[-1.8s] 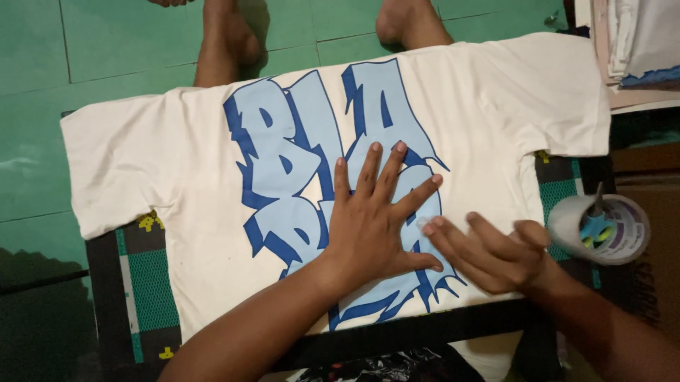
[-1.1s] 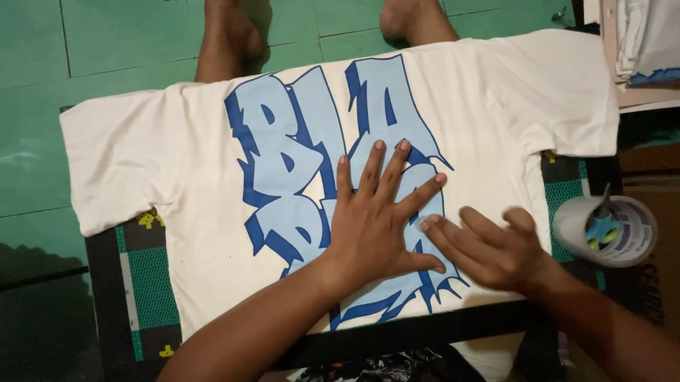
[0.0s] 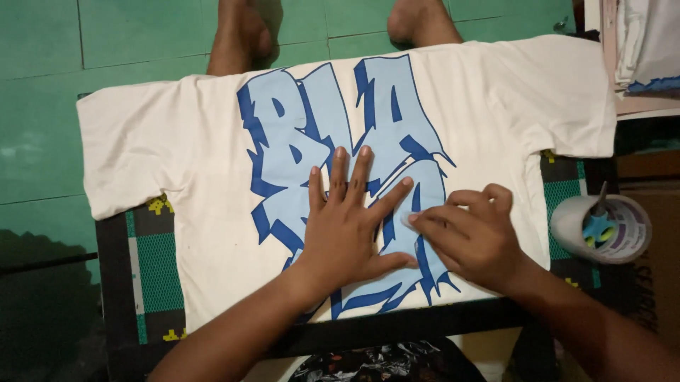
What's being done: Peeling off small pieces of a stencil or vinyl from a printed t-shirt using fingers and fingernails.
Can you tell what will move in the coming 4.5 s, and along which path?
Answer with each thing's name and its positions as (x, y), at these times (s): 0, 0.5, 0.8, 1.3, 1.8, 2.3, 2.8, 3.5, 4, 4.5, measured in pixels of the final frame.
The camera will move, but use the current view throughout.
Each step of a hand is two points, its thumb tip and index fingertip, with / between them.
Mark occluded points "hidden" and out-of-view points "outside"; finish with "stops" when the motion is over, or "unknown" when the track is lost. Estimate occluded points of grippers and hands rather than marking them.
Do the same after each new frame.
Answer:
small piece of clear tape: (409, 219) (411, 224) (414, 216) (403, 222) (405, 223) (428, 205) (421, 215) (407, 218) (410, 216) (412, 213)
left hand: (420, 260)/(408, 178) (416, 266)/(407, 178) (416, 273)/(405, 180) (421, 261)/(407, 178) (419, 264)/(406, 179) stops
right hand: (425, 229)/(413, 218) (415, 247)/(407, 228) (437, 225)/(419, 216) (427, 239)/(408, 226) (413, 247)/(404, 222) (441, 218)/(436, 200) (432, 223)/(424, 197) (421, 236)/(405, 223) (416, 235)/(410, 225) (409, 227)/(421, 196)

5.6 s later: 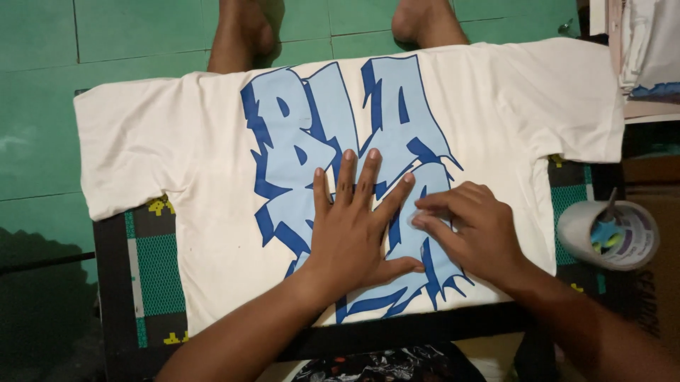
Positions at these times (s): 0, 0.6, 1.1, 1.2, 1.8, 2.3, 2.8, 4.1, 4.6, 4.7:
small piece of clear tape: (418, 215) (410, 220) (421, 221) (410, 217) (414, 232) (408, 217) (416, 237) (433, 247) (418, 218) (415, 219)
right hand: (417, 224)/(420, 208) (414, 218)/(412, 214) (421, 231)/(434, 227) (409, 221)/(423, 220) (399, 246)/(418, 236) (406, 218)/(422, 225) (412, 248)/(418, 238) (438, 255)/(434, 242) (418, 219)/(429, 231) (418, 216)/(427, 232)

